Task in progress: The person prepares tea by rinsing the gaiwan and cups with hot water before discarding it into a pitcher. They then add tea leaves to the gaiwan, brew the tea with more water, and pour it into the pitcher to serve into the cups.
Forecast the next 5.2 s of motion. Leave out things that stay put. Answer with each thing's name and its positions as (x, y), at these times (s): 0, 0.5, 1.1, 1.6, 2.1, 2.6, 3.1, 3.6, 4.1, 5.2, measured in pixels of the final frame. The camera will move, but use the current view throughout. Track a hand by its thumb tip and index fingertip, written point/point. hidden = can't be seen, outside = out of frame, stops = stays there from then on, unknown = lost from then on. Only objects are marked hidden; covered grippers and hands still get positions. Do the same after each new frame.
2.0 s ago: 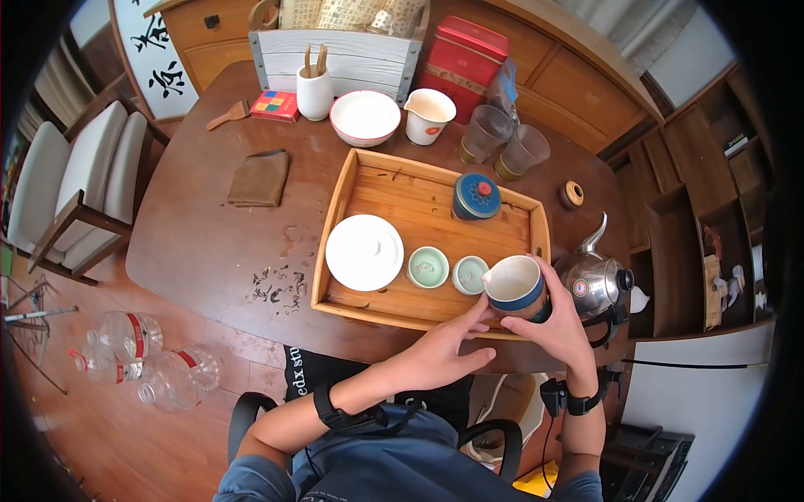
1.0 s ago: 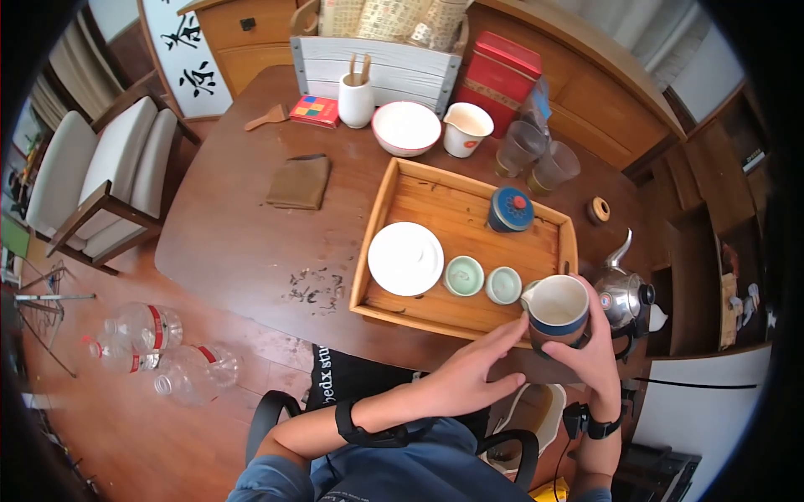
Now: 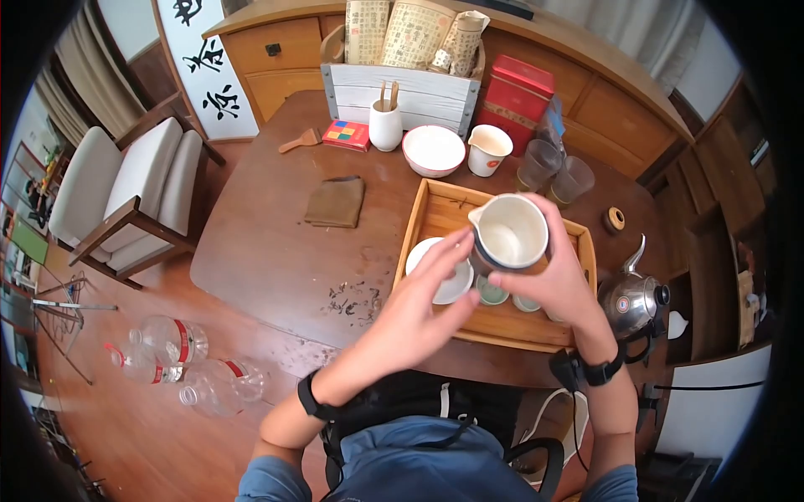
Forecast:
blue ceramic pitcher with white interior: (510, 236) (489, 201) (478, 213) (477, 214) (476, 214) (472, 229) stops
blue lidded tea infuser with red knob: (538, 221) (538, 221) (538, 221) (530, 222) (546, 205) (535, 184) (473, 204) (480, 199) stops
left hand: (476, 298)/(471, 232) (471, 198)/(456, 178) (458, 205)/(447, 191) (459, 215)/(446, 194) (456, 216)/(444, 188) (446, 217)/(452, 184) (440, 223)/(445, 178) (434, 227)/(434, 195) (449, 277)/(442, 250) (446, 275)/(435, 245)
right hand: (491, 279)/(515, 199) (475, 229)/(494, 177) (478, 241)/(488, 181) (526, 248)/(524, 202) (543, 234)/(539, 189) (530, 214)/(524, 163) (477, 234)/(463, 181) (487, 239)/(479, 172) (521, 312)/(523, 272) (573, 351)/(580, 317)

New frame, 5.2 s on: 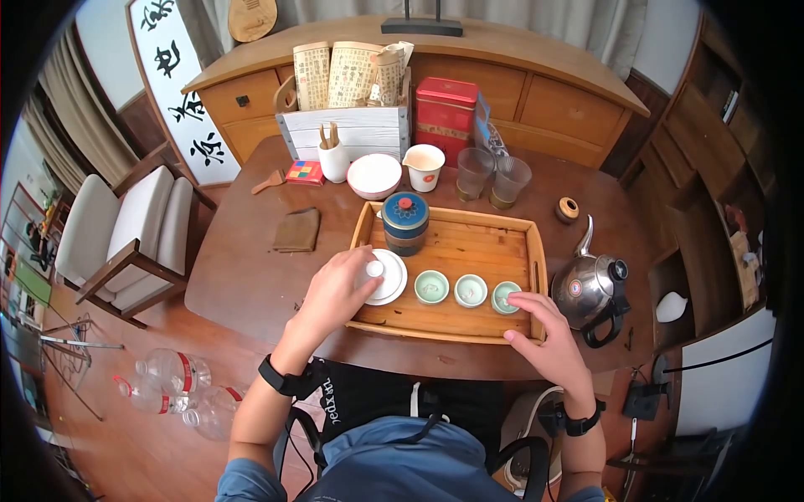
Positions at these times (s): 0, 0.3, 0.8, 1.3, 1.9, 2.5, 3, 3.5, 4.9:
white gaiwan lid: (378, 272) (378, 273) (377, 272) (377, 271) (365, 263) (376, 271) stops
right hand: (507, 336)/(510, 303) (499, 337)/(500, 306) (504, 313)/(514, 278) (435, 310)/(440, 269) (427, 308)/(434, 274) (426, 311)/(433, 274) (430, 310)/(435, 269) (495, 252)/(494, 239) (471, 312)/(470, 275)

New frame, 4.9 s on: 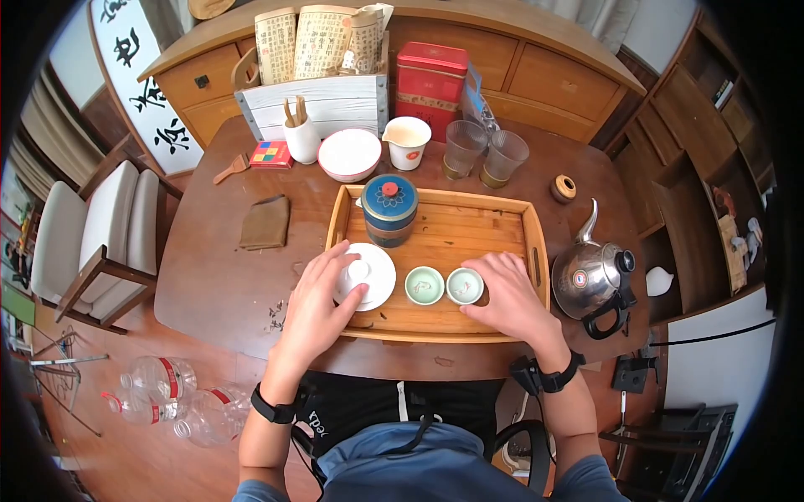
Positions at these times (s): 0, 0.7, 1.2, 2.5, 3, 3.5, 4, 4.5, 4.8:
small green teacup: (425, 285) (425, 285) (425, 285) (425, 285) (423, 287) (433, 280) (511, 279) (532, 288) (534, 290)
right hand: (468, 310)/(467, 268) (500, 307)/(507, 267) (500, 313)/(502, 270) (460, 304)/(463, 255) (420, 308)/(417, 264) (429, 304)/(427, 260) (501, 300)/(507, 257) (527, 306)/(530, 267) (533, 306)/(532, 269)

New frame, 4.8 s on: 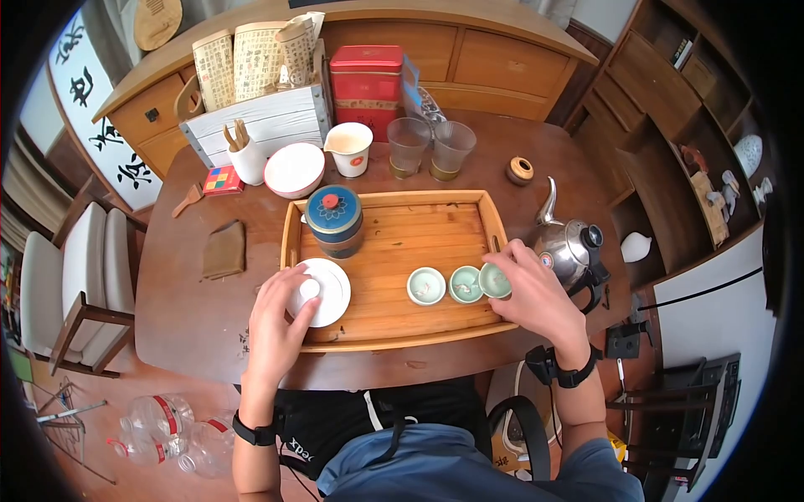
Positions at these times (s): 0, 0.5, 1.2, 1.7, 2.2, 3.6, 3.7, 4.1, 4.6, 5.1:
small green teacup: (496, 280) (495, 275) (384, 284) stops
right hand: (498, 297)/(491, 260) (499, 292)/(490, 258) (384, 308)/(377, 265) (395, 307)/(385, 255) (471, 311)/(471, 264) (467, 306)/(465, 262) (467, 306)/(465, 264) (462, 310)/(461, 263) (428, 312)/(426, 267) (425, 311)/(421, 268)

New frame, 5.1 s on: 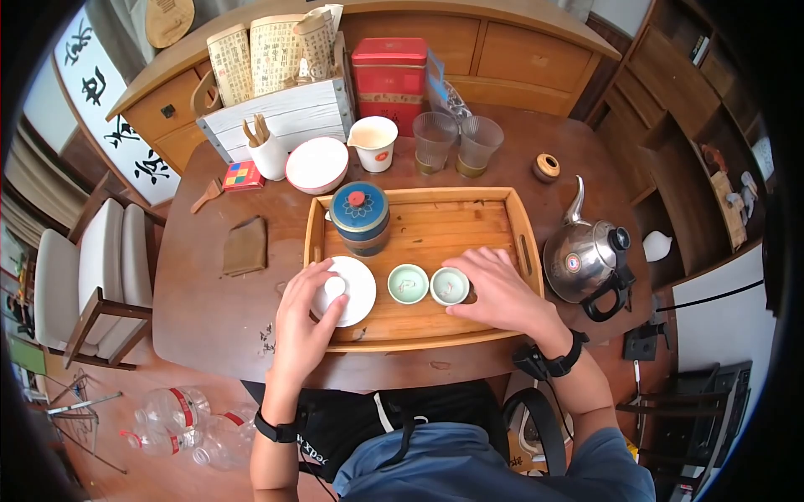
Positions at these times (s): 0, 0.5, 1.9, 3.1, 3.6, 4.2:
small pale celadon teacup: (450, 286) (450, 285) (446, 287) (441, 288) (437, 287) (434, 287)
right hand: (452, 311)/(448, 268) (447, 312)/(445, 263) (427, 307)/(428, 273) (419, 306)/(423, 269) (418, 305)/(424, 270) (413, 307)/(416, 261)

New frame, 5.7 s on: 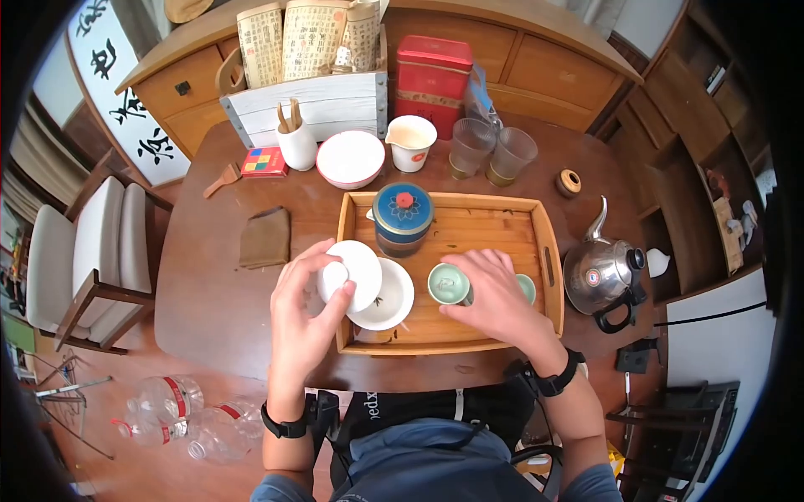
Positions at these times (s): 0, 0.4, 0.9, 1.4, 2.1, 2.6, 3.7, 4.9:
white gaiwan lid: (348, 276) (343, 273) (321, 279) (306, 281) (291, 283) (297, 286) stops
small green teacup: (448, 284) (451, 284) (450, 282) (440, 285) (388, 262) (399, 252) (433, 293) (434, 293)
small pale celadon teacup: (473, 294) (473, 294) (473, 294) (473, 294) (473, 294) (473, 294) hidden (480, 275)
left hand: (345, 285)/(333, 260) (344, 283)/(333, 254) (326, 298)/(315, 269) (313, 298)/(297, 268) (304, 300)/(281, 270) (304, 305)/(285, 273) stops
right hand: (446, 309)/(447, 263) (449, 311)/(451, 262) (443, 312)/(448, 260) (429, 317)/(436, 260) (411, 285)/(359, 238) (417, 280)/(368, 230) (435, 320)/(435, 274) (477, 306)/(479, 255)

